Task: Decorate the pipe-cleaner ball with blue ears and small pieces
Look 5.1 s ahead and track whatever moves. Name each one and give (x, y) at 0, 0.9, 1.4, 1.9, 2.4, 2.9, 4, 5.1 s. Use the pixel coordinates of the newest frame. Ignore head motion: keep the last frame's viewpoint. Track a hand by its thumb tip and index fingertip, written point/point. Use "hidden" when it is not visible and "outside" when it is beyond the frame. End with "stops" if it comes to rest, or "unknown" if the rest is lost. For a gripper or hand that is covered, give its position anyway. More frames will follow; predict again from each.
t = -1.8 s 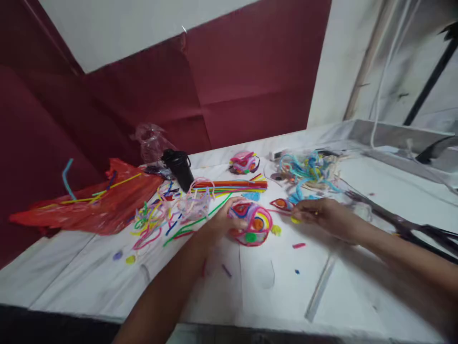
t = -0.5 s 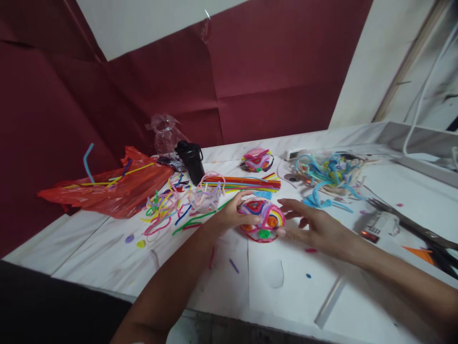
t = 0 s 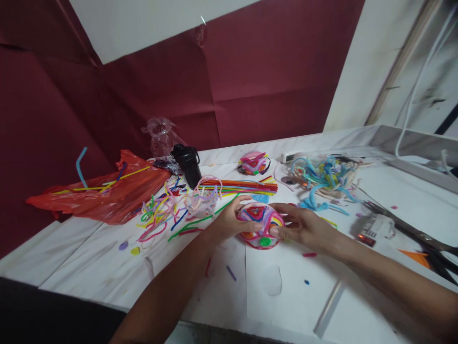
blue pipe-cleaner ear: (308, 204) (308, 204) (308, 204) (303, 204) (276, 200) (273, 198) (275, 197) (278, 198)
left hand: (264, 228)/(254, 200) (271, 244)/(260, 204) (270, 240)/(258, 203) (270, 242)/(258, 203) (270, 245)/(259, 203) (268, 245)/(257, 204) (269, 244)/(256, 200) (275, 238)/(273, 204)
right hand: (271, 233)/(262, 211) (272, 231)/(263, 211) (310, 200)/(302, 199) (304, 202)/(306, 200) (274, 205)/(269, 201) (268, 207)/(273, 195) (268, 212)/(276, 200) (268, 212)/(276, 202)

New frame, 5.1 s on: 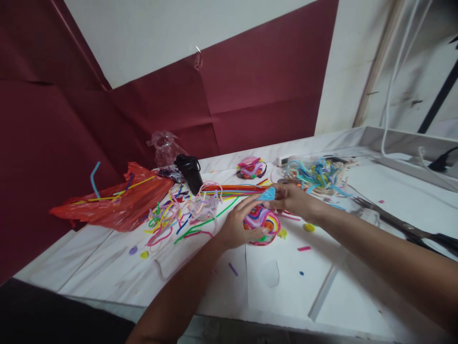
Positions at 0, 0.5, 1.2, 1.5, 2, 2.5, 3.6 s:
blue pipe-cleaner ear: (267, 196) (267, 197) (266, 196) (265, 195) (275, 199) (278, 206) hidden
left hand: (269, 233)/(266, 203) (268, 232)/(263, 202) (267, 232)/(261, 202) (266, 231)/(258, 200) (267, 243)/(259, 199) (263, 248)/(256, 198) (263, 249)/(256, 198)
right hand: (261, 209)/(269, 201) (263, 203)/(272, 201) (264, 209)/(271, 201) (263, 205)/(271, 198) (275, 206)/(286, 199) (278, 203)/(277, 198) (270, 229)/(262, 210)

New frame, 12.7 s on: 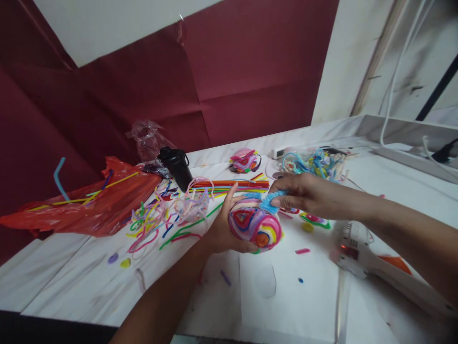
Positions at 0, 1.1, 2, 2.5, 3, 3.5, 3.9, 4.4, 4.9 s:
right hand: (269, 203)/(281, 207) (266, 204)/(279, 210) (264, 197)/(258, 189) (287, 172)/(278, 185) (280, 233)/(274, 207) (279, 214)/(281, 207) (271, 213)/(276, 214) (272, 215)/(275, 214) (270, 213)/(272, 205)

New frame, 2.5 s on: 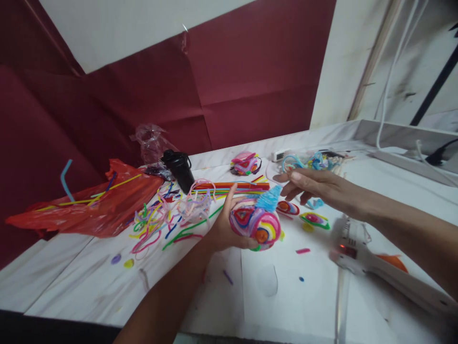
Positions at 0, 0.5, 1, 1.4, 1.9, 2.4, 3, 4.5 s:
blue pipe-cleaner ear: (269, 200) (270, 200) (274, 204) (276, 207) (278, 208) (276, 208) (276, 207) (280, 204)
left hand: (260, 251)/(234, 183) (262, 250)/(232, 182) (267, 254)/(235, 184) (267, 258)/(238, 185) (268, 258)/(240, 188) (268, 257)/(240, 187) (267, 255)/(238, 186) (263, 259)/(235, 186)
right hand: (287, 173)/(279, 186) (281, 231)/(274, 207) (279, 213)/(282, 207) (273, 211)/(277, 213) (273, 214)/(276, 214) (271, 212)/(273, 205) (273, 245)/(267, 201) (274, 245)/(265, 206)

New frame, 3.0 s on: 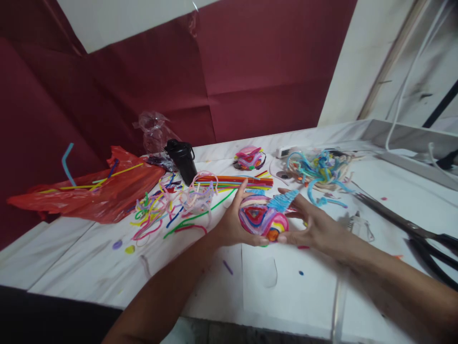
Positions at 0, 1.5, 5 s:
right hand: (276, 238)/(272, 195) (278, 238)/(269, 200) (357, 268)/(350, 247)

